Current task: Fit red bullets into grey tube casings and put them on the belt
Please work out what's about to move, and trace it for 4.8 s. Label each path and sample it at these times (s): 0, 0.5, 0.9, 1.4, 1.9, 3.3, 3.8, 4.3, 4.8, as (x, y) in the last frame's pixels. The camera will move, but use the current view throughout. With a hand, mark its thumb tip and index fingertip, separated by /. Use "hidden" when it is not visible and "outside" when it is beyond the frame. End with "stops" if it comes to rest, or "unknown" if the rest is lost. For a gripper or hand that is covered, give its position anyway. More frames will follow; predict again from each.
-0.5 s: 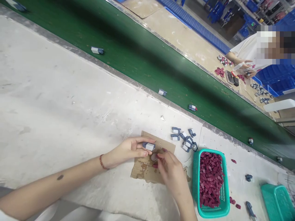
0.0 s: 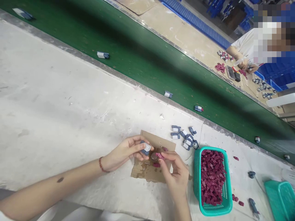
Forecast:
grey tube casing: (146, 149) (145, 151) (143, 151) (138, 149) (163, 94) (216, 119) stops
grey tube casing: (168, 95) (168, 95) (168, 95) (168, 95) (168, 95) (149, 149) (148, 147) (150, 150) (148, 153)
red bullet: (159, 155) (151, 152) (151, 154) (146, 152) (167, 96) (220, 121) stops
red bullet: hidden hidden hidden hidden hidden (170, 159) (154, 157) (160, 156) (154, 153)
left hand: (149, 145)/(148, 145) (150, 147)/(148, 147) (151, 155)/(148, 150) (161, 157)/(158, 152) (186, 102)/(184, 102) (155, 151)/(151, 145) (151, 148)/(146, 144) (150, 152)/(152, 151) (150, 154)/(152, 155)
right hand: (162, 158)/(160, 156) (156, 157)/(150, 153) (155, 156)/(153, 152) (178, 164)/(172, 162) (214, 170)/(207, 166) (172, 157)/(167, 157) (155, 157)/(149, 160) (164, 151)/(160, 159) (157, 148)/(153, 156)

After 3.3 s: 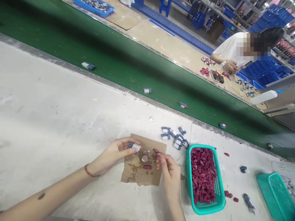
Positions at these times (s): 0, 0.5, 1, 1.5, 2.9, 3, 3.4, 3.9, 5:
grey tube casing: (135, 147) (140, 149) (140, 152) (137, 155) (183, 110) (187, 106) stops
grey tube casing: (147, 91) (147, 91) (147, 91) (147, 91) (147, 91) (208, 118) (211, 123) (141, 140) (134, 153)
red bullet: (159, 158) (142, 156) (148, 155) (141, 152) (187, 108) (190, 106) stops
red bullet: hidden hidden hidden hidden hidden hidden (225, 180) (152, 163) (139, 151)
left hand: (142, 150)/(139, 146) (138, 147)/(134, 145) (138, 152)/(141, 152) (138, 155)/(141, 156) (184, 110)/(185, 105) (189, 115)/(192, 110) (194, 119)/(194, 114) (145, 143)/(143, 137) (136, 156)/(141, 160)
right hand: (161, 155)/(156, 157) (143, 158)/(139, 162) (152, 151)/(149, 159) (144, 147)/(141, 156) (204, 163)/(198, 159) (206, 164)/(201, 160) (213, 174)/(208, 170) (153, 160)/(149, 167) (146, 149)/(144, 155)

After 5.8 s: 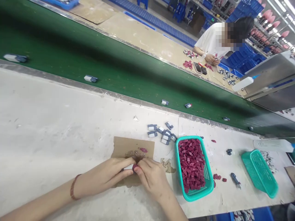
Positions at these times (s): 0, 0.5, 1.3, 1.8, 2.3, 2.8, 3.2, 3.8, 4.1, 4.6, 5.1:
grey tube casing: (129, 166) (150, 98) (166, 99) stops
grey tube casing: (165, 103) (165, 103) (165, 108) (126, 145) (121, 144) (124, 153) (121, 155) (119, 161) (142, 123) (171, 105) (171, 105)
grey tube casing: (15, 58) (15, 58) (15, 58) (15, 58) (15, 58) (15, 58) (15, 58) (15, 58) (15, 58) (129, 92) (146, 121)
red bullet: (135, 167) (155, 99) (169, 98) (169, 98) (169, 98) (169, 98) (169, 98) (169, 98) (169, 98) hidden hidden
red bullet: hidden hidden (191, 162) (137, 155) (119, 158) (123, 153) (112, 151) (120, 160) (147, 124) (172, 104) (172, 104)
left hand: (132, 167)/(130, 174) (151, 100)/(152, 99) (171, 113)/(170, 110) (125, 146)/(127, 142) (117, 145)/(119, 142) (120, 154)/(123, 158) (121, 156)/(120, 162) (127, 162)/(119, 172) (146, 124)/(144, 125) (133, 93)/(132, 91) (159, 113)/(158, 113)
right hand: (138, 165)/(136, 175) (186, 149)/(183, 149) (187, 158)/(183, 153) (142, 154)/(142, 159) (131, 157)/(128, 166) (135, 149)/(135, 155) (127, 148)/(126, 155) (128, 159)/(128, 170) (163, 154)/(155, 153) (196, 162)/(192, 158) (193, 151)/(188, 150)

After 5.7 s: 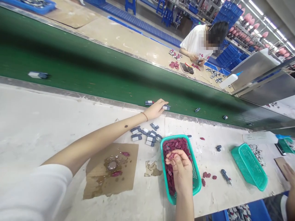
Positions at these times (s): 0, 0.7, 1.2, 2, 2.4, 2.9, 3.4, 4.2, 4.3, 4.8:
grey tube casing: (166, 108) (98, 149) (102, 159) (89, 161) (81, 163) (106, 113) (127, 99) stops
grey tube casing: (38, 75) (38, 75) (38, 75) (38, 75) (38, 75) (38, 75) (53, 99) (76, 136) (72, 140) (61, 143)
red bullet: (172, 157) (84, 164) (83, 160) (73, 159) (75, 161) (109, 114) (132, 102) stops
red bullet: hidden hidden hidden hidden hidden hidden (172, 153) (129, 152) (127, 151) (114, 156)
left hand: (163, 109)/(168, 104) (93, 151)/(93, 147) (92, 161)/(99, 156) (94, 163)/(99, 160) (94, 166)/(96, 164) (117, 114)/(119, 112) (125, 96)/(129, 94) (96, 139)/(100, 137) (93, 142)/(98, 140) (90, 145)/(91, 144)
right hand: (174, 153)/(171, 153) (109, 163)/(103, 166) (108, 162)/(103, 164) (100, 161)/(96, 162) (99, 165)/(91, 168) (170, 152)/(165, 149) (171, 154)/(171, 153) (128, 153)/(130, 152) (127, 151)/(128, 149) (115, 156)/(113, 155)

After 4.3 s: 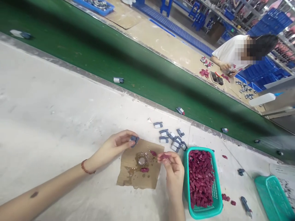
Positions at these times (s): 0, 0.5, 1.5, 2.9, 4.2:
grey tube casing: (134, 140) (125, 140) (124, 144) (141, 164) (177, 107)
grey tube casing: (118, 80) (118, 80) (118, 80) (118, 80) (187, 113)
red bullet: (164, 157) (142, 154) (131, 154) (149, 165) (181, 107)
left hand: (139, 142)/(138, 139) (136, 144)/(132, 142) (136, 149)/(138, 153) (141, 164)/(136, 172) (184, 112)/(185, 113)
right hand: (164, 157)/(164, 155) (150, 158)/(147, 155) (143, 158)/(139, 166) (147, 162)/(142, 174) (210, 185)/(202, 176)

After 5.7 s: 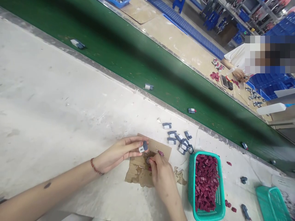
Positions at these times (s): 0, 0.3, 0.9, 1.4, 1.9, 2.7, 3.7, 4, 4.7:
grey tube casing: (143, 147) (146, 152) (146, 157) (149, 160) (162, 170) hidden (195, 115) stops
grey tube casing: (149, 87) (149, 87) (149, 87) (149, 87) (149, 87) (149, 87) (157, 145) (148, 144) (150, 150)
red bullet: (150, 161) (152, 161) (153, 160) (158, 162) (176, 175) hidden (199, 116) stops
red bullet: hidden hidden hidden hidden hidden (211, 185) (164, 165) (152, 162) (158, 162)
left hand: (147, 143)/(149, 140) (148, 148)/(146, 147) (151, 151)/(143, 156) (152, 164)/(150, 165) (153, 169)/(152, 169) (184, 112)/(186, 106) (156, 146)/(153, 140) (150, 145)/(146, 138) (150, 154)/(150, 147)
right hand: (153, 160)/(149, 167) (153, 158)/(149, 165) (155, 156)/(151, 159) (156, 157)/(152, 160) (166, 166)/(161, 167) (216, 185)/(209, 179) (166, 164)/(166, 167) (155, 163)/(152, 170) (161, 158)/(160, 165)

